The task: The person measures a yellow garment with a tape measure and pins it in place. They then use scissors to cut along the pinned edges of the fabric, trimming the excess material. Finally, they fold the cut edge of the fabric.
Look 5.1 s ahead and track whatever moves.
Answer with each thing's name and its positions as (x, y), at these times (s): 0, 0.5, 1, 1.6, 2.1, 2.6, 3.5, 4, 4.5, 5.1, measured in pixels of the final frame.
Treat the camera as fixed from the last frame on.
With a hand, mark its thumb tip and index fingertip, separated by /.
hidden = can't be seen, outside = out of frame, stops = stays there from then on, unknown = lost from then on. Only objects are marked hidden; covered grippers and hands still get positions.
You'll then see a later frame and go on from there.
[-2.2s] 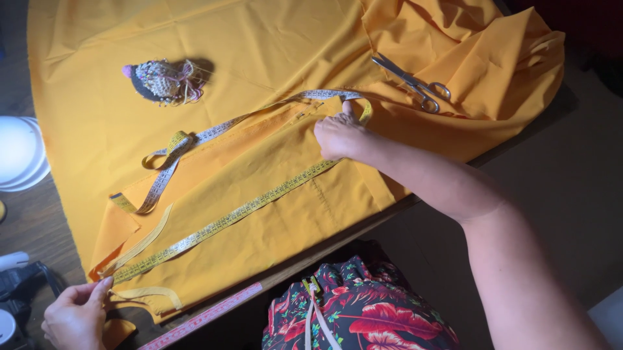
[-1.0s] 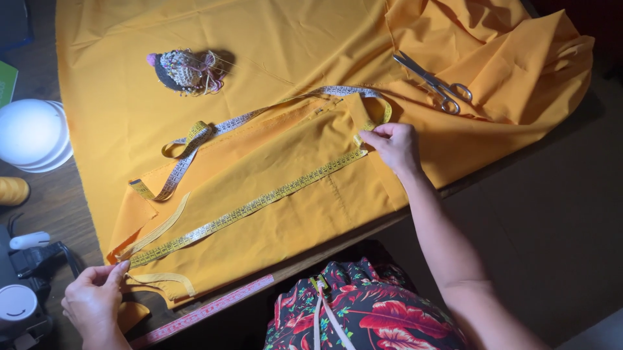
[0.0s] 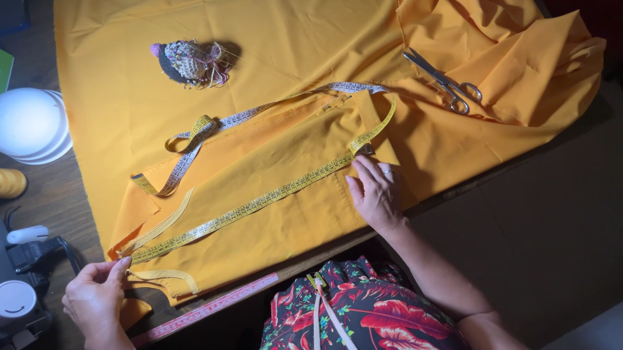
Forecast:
yellow and white tape measure: (295, 185) (295, 184) (295, 186) (297, 184) (296, 184) (296, 185) (297, 189) (297, 189) (311, 186) (301, 184)
right hand: (348, 178)/(353, 163) (345, 179)/(352, 158) (374, 148)/(382, 146) (374, 118)/(375, 108) (376, 125)/(386, 125) (402, 121)/(407, 118) (409, 138)/(410, 138) (401, 142)/(411, 137) (403, 142)/(412, 132) (403, 133)/(414, 129)

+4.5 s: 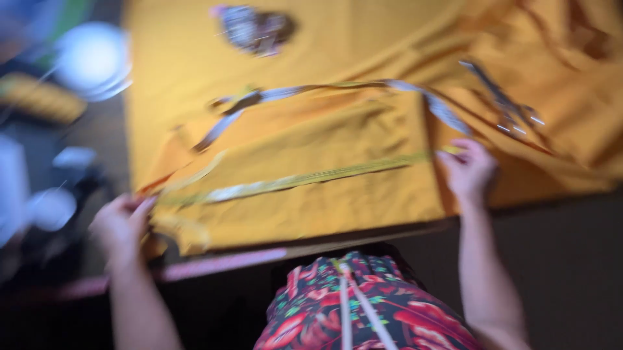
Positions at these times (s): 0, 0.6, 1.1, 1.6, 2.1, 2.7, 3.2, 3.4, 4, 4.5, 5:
yellow and white tape measure: (336, 174) (326, 170) (326, 169) (328, 170) (318, 174) (326, 172) (322, 173) (324, 173) (326, 175) (325, 176) (317, 178)
left hand: (152, 201)/(143, 206) (144, 203)/(144, 203) (146, 202)/(142, 203) (216, 199)/(164, 194) (208, 207)/(159, 197) (441, 202)/(424, 150) (441, 216)/(423, 151) (439, 226)/(425, 153) (444, 222)/(425, 151) (439, 210)/(425, 150) (446, 221)/(424, 148)
right hand: (439, 151)/(451, 142) (441, 142)/(453, 139) (441, 142)/(452, 139) (445, 141)/(458, 137) (431, 152)/(439, 148) (439, 149)/(444, 148) (443, 150)/(448, 149) (445, 153)/(449, 150) (263, 26)/(257, 19) (237, 28)/(234, 24) (239, 27)/(245, 23)

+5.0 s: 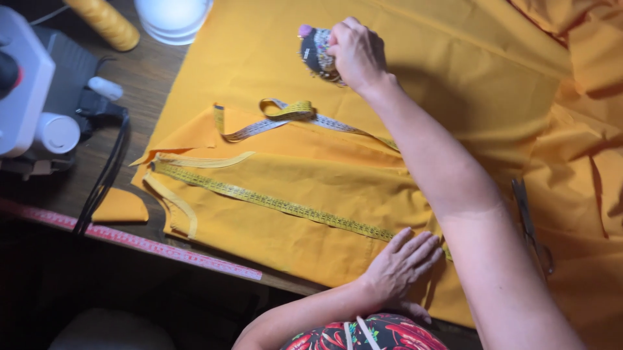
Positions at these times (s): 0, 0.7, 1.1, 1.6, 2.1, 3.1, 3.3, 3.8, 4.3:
yellow and white tape measure: (326, 219) (336, 221) (337, 222) (337, 221) (339, 222) (338, 224) (340, 224) (343, 223) (347, 224)
sewing pin: hidden (444, 279) (446, 266) (440, 270) (439, 264) hidden hidden hidden hidden
left hand: (427, 328)/(440, 248) (418, 324)/(433, 252) stops
right hand: (328, 45)/(335, 46) (459, 272)/(459, 275) (449, 271)/(453, 276) (440, 270)/(444, 277) (441, 268)/(443, 271) (439, 270)/(438, 267) (439, 271)/(439, 265) (440, 269)/(441, 265) (431, 265)/(436, 264)

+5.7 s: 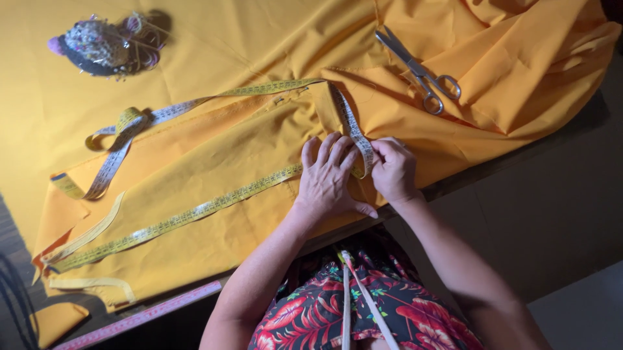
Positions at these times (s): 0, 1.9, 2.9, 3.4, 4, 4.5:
yellow and white tape measure: (259, 185) hidden (79, 185) stops
left hand: (371, 223)/(356, 152) (294, 209)/(258, 180) (354, 149)/(327, 103) (355, 152)/(326, 102) (361, 156)/(328, 106) (383, 212)/(357, 160)

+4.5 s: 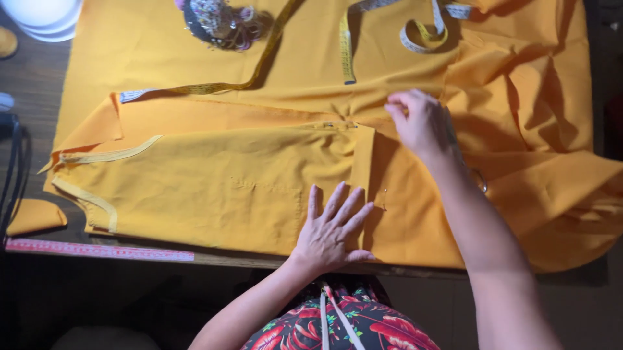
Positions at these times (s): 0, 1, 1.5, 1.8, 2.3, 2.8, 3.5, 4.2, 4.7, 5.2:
metal scissors: (480, 182) (455, 164) (487, 158) (520, 196) (387, 327) (394, 333) (378, 303) (379, 304) (379, 304) (381, 285)
left hand: (375, 261)/(374, 205) (365, 274)/(365, 248) (365, 278)/(377, 255) (361, 259)/(364, 232) (366, 267)/(368, 224) (360, 256)/(364, 222) (360, 259)/(364, 220) (364, 277)/(364, 220) stops
right hand: (388, 108)/(390, 101) (457, 173)/(467, 171) (496, 146)/(503, 158) (500, 205)/(521, 208) (406, 346)/(385, 325) outside/(376, 337) (366, 308)/(363, 304) (366, 310)/(369, 311) (368, 311)/(369, 307) (369, 290)/(368, 290)

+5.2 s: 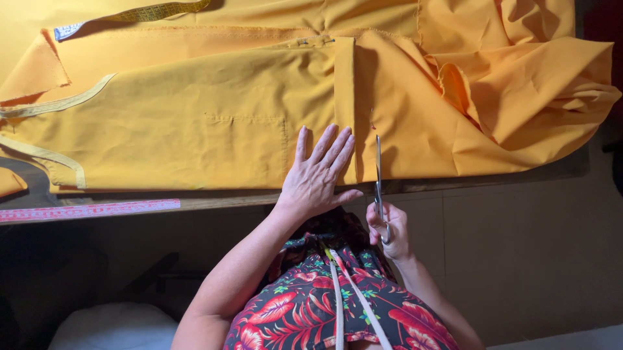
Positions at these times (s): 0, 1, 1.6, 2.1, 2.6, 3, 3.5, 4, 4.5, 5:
metal scissors: (380, 192) (378, 179) (379, 176) (374, 190) (376, 196) (383, 201) (382, 201) (377, 203) (376, 181) (375, 169)
sewing pin: (373, 122) (373, 122) (379, 115) (384, 111) hidden hidden hidden hidden hidden hidden
left hand: (361, 198)/(353, 139) (362, 198)/(354, 138) (362, 131)/(359, 126) (370, 133)/(369, 129) (373, 139)/(375, 132) (389, 130)/(389, 131) outside outside (338, 130)/(339, 58) (352, 137)/(346, 56)
right hand: (367, 214)/(367, 216) (364, 197)/(367, 203) (366, 198)/(367, 208) (363, 224)/(364, 229) (368, 268)/(368, 268) (371, 225)/(371, 226) (370, 226)/(370, 227) (364, 228)/(365, 228) (365, 205)/(364, 210) (361, 188)/(365, 196)

